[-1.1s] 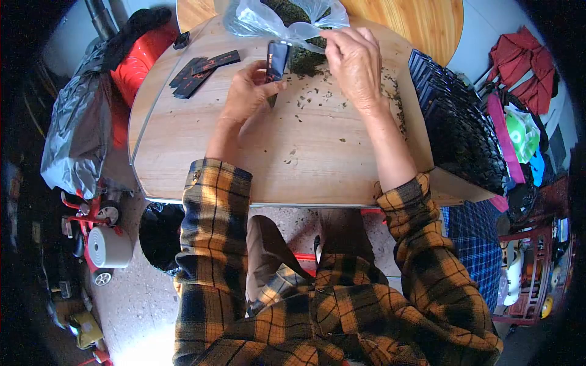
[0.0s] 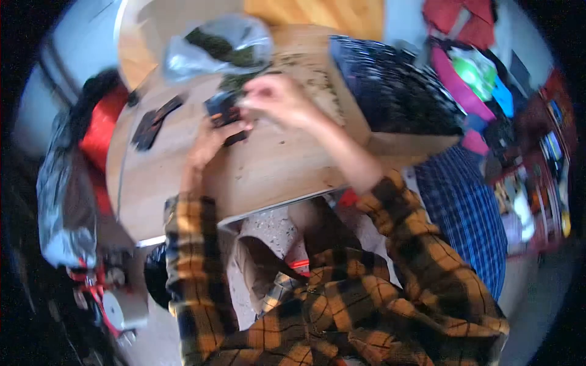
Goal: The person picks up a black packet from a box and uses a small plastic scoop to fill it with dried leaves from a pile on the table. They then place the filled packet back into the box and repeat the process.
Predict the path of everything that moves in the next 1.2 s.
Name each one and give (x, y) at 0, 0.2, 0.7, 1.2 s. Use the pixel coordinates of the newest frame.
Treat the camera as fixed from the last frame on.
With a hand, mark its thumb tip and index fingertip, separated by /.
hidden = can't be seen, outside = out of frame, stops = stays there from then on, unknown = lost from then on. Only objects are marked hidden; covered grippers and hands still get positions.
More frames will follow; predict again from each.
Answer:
black packet: (225, 115) (230, 120) (359, 4) (430, 44)
left hand: (245, 123)/(244, 115) (252, 122)/(249, 113) (235, 114)/(236, 112) (217, 117)/(218, 119)
right hand: (242, 104)/(241, 98) (238, 107)/(234, 102) outside (442, 38)/(442, 37)

